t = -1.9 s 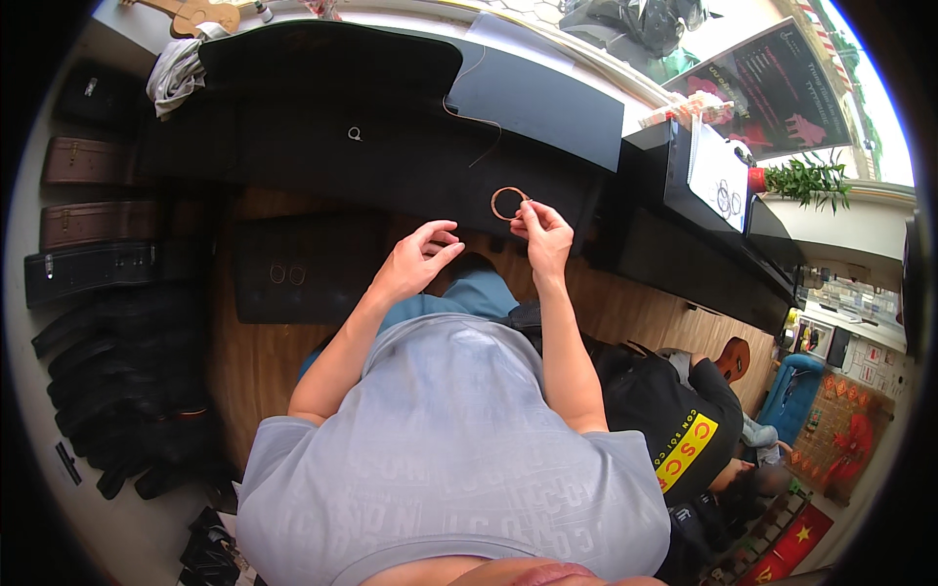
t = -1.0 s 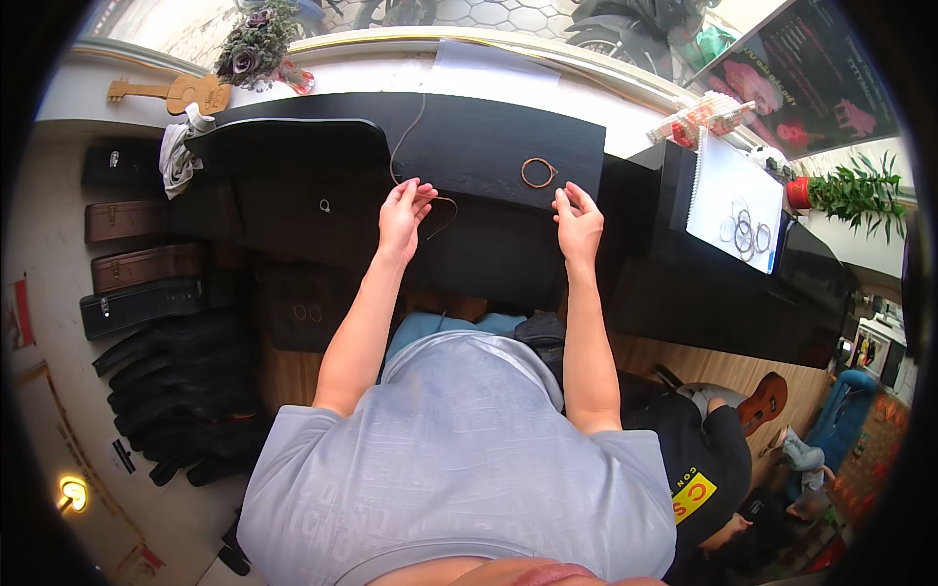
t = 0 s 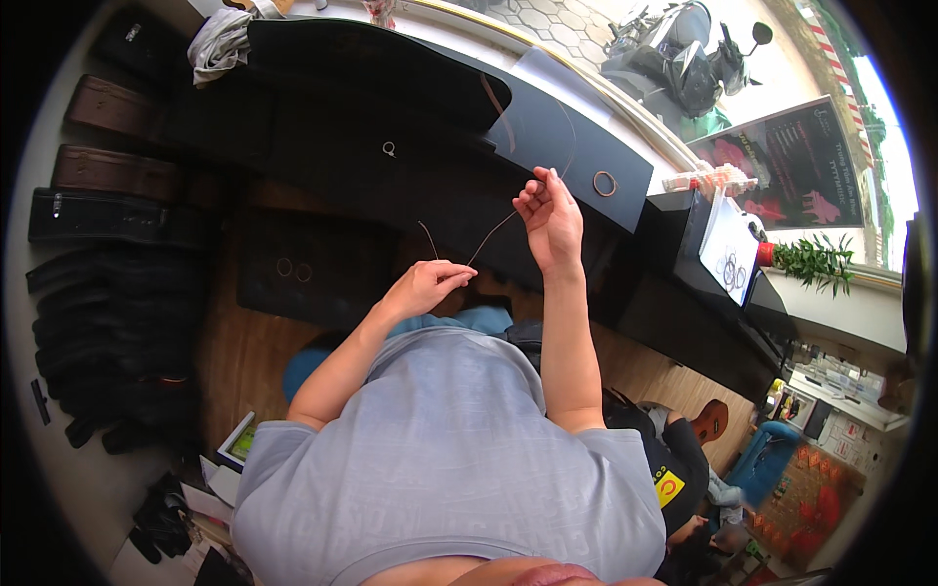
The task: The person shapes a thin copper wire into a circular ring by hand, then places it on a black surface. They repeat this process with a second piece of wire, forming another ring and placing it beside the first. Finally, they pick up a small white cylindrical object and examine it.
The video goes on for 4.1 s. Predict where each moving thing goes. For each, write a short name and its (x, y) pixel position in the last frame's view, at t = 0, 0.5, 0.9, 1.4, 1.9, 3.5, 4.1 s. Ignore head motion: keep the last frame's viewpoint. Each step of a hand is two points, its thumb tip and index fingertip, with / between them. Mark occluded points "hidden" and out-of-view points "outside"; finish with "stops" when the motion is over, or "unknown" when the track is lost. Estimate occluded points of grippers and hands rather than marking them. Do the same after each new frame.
long thin copper wire: (554, 179) (542, 278) (587, 298) (595, 291) (580, 282) (543, 307) (561, 322)
left hand: (466, 278)/(472, 272) (429, 267)/(435, 265) (436, 254)/(435, 252) (470, 216)/(470, 208) (549, 220)/(549, 228) (544, 278)/(556, 267) (542, 305)/(544, 301)
right hand: (555, 174)/(536, 171) (651, 251)/(632, 240) (682, 304)/(679, 286) (685, 319)/(677, 309) (628, 297)/(613, 294) (575, 281)/(553, 302) (591, 285)/(578, 265)

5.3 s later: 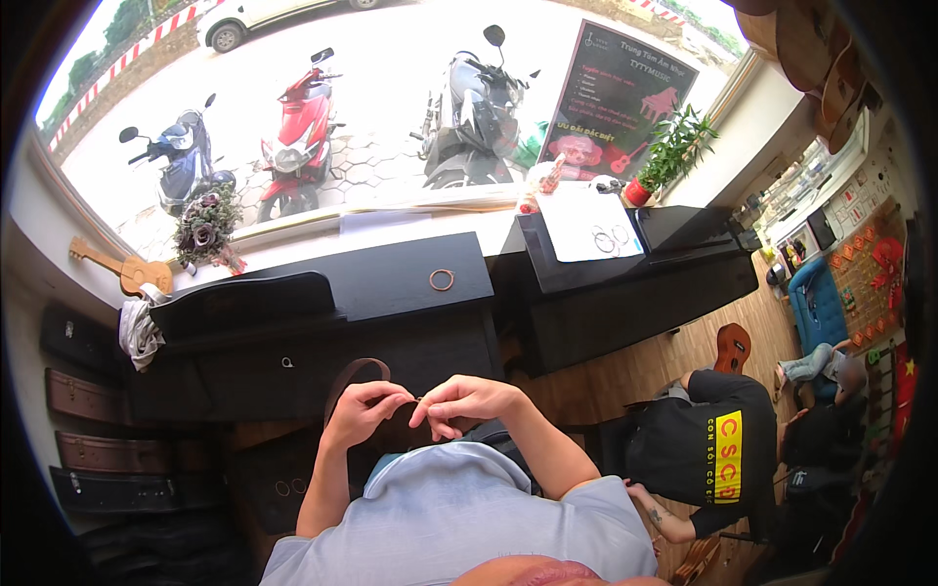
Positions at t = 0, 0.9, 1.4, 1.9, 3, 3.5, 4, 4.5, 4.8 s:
long thin copper wire: (388, 388) (389, 431) (417, 399) (405, 401) (399, 384) (402, 386) (398, 384) (406, 386) (405, 386)
left hand: (403, 396)/(409, 397) (400, 397)/(404, 393) (392, 378)/(395, 382) (389, 372)/(395, 386) (383, 367)/(391, 367) (384, 370)/(394, 371) (381, 369)/(387, 365) (387, 374)/(395, 373) (387, 372)/(394, 370)
right hand: (428, 408)/(410, 422) (415, 408)/(413, 423) (406, 385)/(400, 395) (407, 386)/(400, 383) (420, 378)/(417, 374) (421, 369)/(419, 367) (413, 381)/(413, 376) (420, 368)/(417, 360) (412, 372)/(405, 365)

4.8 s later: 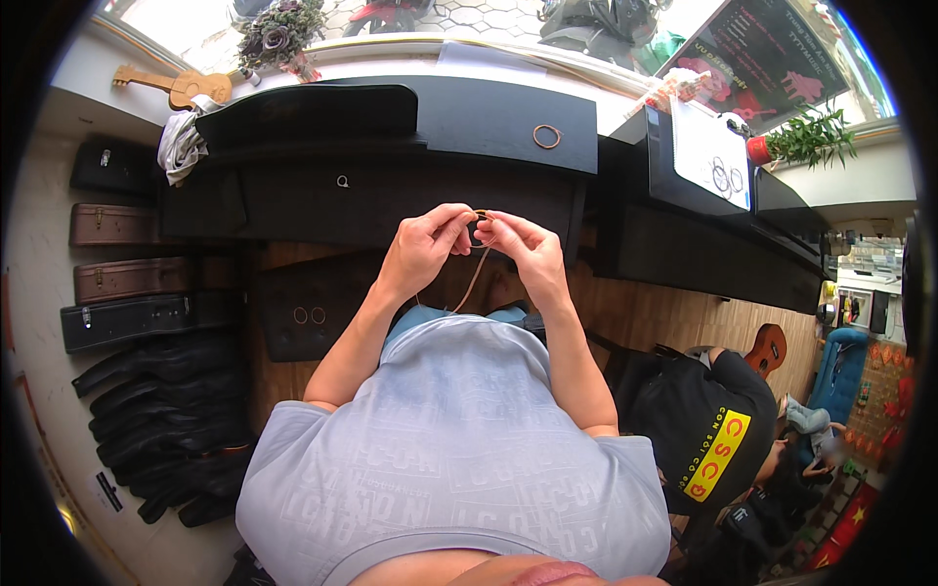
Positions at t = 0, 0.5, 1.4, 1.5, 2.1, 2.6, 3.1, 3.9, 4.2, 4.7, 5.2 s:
long thin copper wire: (481, 240) (484, 238) (480, 238) (482, 236) (477, 232) (500, 231) (545, 225) (520, 218) (489, 223) (467, 237) (465, 249)
left hand: (467, 217)/(474, 217) (466, 213)/(478, 217) (468, 218)/(479, 218) (464, 214)/(475, 215) (460, 209)/(468, 208) (493, 221)/(494, 210) (539, 205)/(544, 210) (503, 188)/(518, 196) (467, 199)/(481, 207) (435, 217)/(453, 219) (441, 224)/(457, 230)
right hand: (495, 226)/(487, 215) (505, 239)/(489, 231) (485, 229)/(481, 217) (494, 230)/(483, 221) (486, 229)/(485, 214) (505, 227)/(505, 209) (556, 230)/(561, 207) (571, 243)/(533, 245) (572, 239)/(532, 230) (515, 259)/(503, 253) (487, 263)/(473, 254)

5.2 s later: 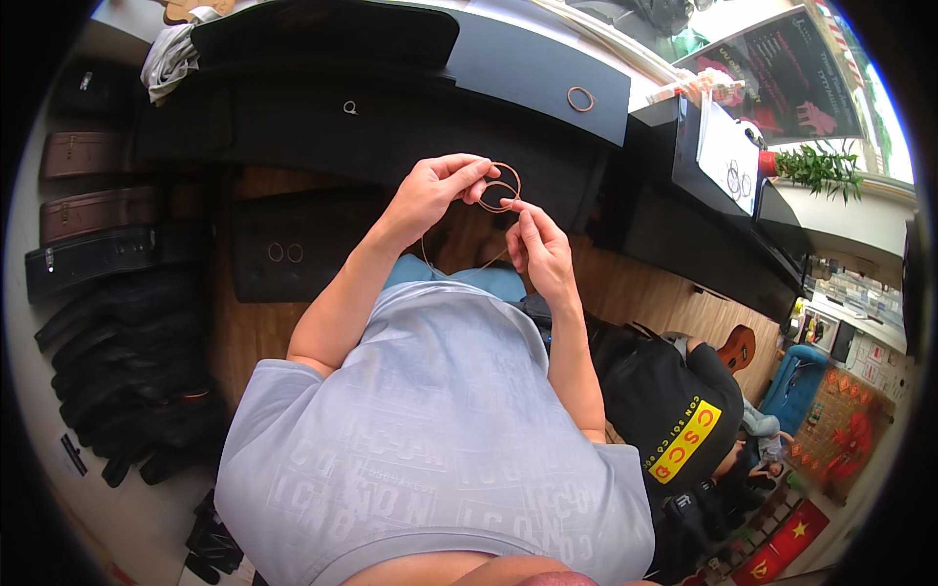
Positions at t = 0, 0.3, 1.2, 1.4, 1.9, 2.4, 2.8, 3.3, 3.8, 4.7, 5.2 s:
long thin copper wire: (500, 196) (510, 218) (500, 184) (483, 192) (483, 203) (513, 199) (528, 222) (521, 216) (522, 211) (525, 234) (532, 235)
left hand: (483, 164)/(496, 175) (511, 187)/(517, 197) (474, 147)/(490, 156) (469, 153)/(482, 166) (474, 158)/(485, 170) (515, 159)/(520, 173) (535, 187)/(538, 195) (526, 181)/(531, 191) (531, 175)/(535, 187) (533, 203)/(535, 213) (524, 217)/(520, 225)
right hand: (520, 215)/(503, 203) (529, 207)/(531, 183) (713, 218)/(698, 195) (639, 196)/(623, 189) (522, 198)/(511, 198) (555, 199)/(545, 195) (554, 222)/(545, 204) (585, 226)/(582, 218) (569, 226)/(563, 217) (539, 221)/(540, 202) (652, 190)/(633, 176)

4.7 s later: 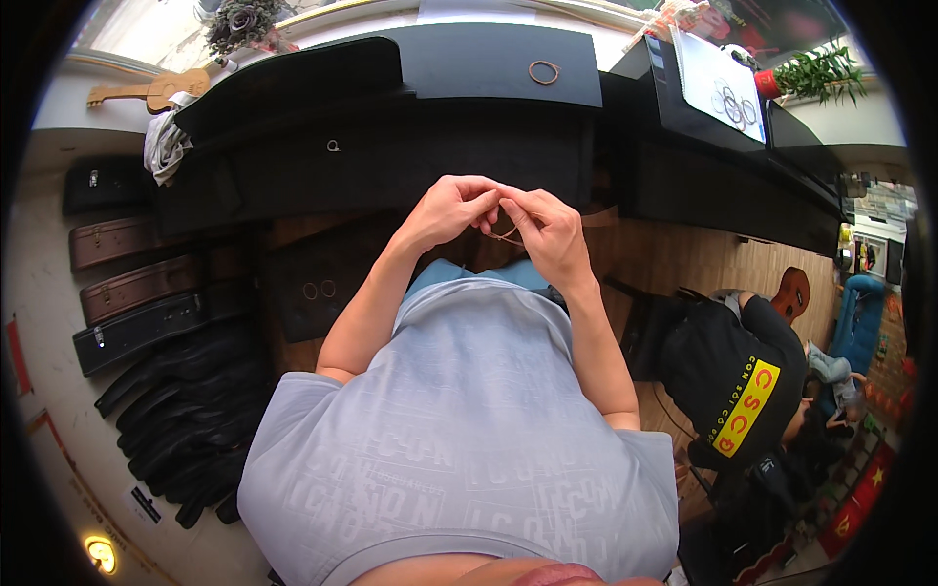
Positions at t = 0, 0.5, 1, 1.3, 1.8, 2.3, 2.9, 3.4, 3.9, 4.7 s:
long thin copper wire: (500, 223) (506, 222) (504, 198) (513, 195) (510, 205) (512, 206) (516, 194) (512, 192) stops
left hand: (501, 190)/(509, 199) (501, 206)/(502, 215) (500, 183)/(511, 188) (503, 183)/(491, 173) (504, 199)/(509, 174) (498, 202)/(506, 187) (467, 186)/(480, 179) (488, 199)/(491, 189) (494, 191)/(483, 176) (501, 204)/(503, 182)
right hand: (506, 206)/(502, 187) (610, 139)/(591, 132) (513, 207)/(511, 198) (533, 189)/(524, 187) (524, 194)/(516, 189) (525, 193)/(513, 193) (536, 180)/(525, 182) (532, 181)/(524, 180) (528, 184)/(517, 182) (524, 186)/(513, 186)

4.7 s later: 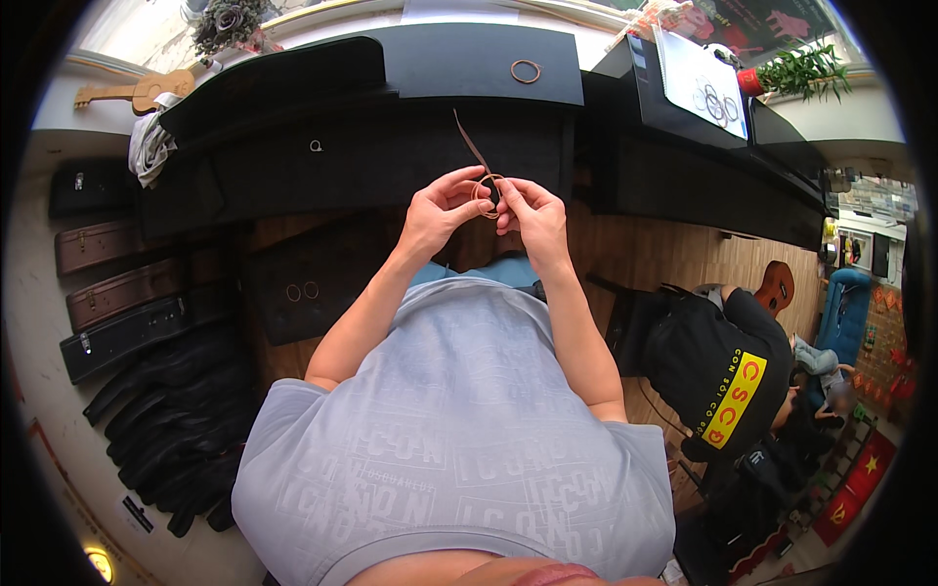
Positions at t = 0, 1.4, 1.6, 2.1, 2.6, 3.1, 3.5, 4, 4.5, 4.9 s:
long thin copper wire: (490, 192) (501, 171) (498, 170) (490, 176) (490, 178) (460, 155) (469, 174) (478, 182) (476, 200) (481, 212)
left hand: (485, 201)/(486, 179) (490, 189)/(496, 181) (493, 182)/(491, 167) (492, 188)/(487, 167) (492, 203)/(497, 194) (455, 162)/(467, 166) (453, 173)/(467, 191) (448, 169)/(461, 195) (460, 181)/(464, 208) (472, 195)/(468, 222)
right hand: (507, 183)/(496, 183) (522, 167)/(508, 167) (517, 168)/(505, 168) (511, 171)/(502, 168) (512, 173)/(502, 171) (490, 195)/(486, 200) (550, 171)/(534, 169) (511, 190)/(499, 192) (499, 200)/(489, 195) (497, 196)/(493, 186)

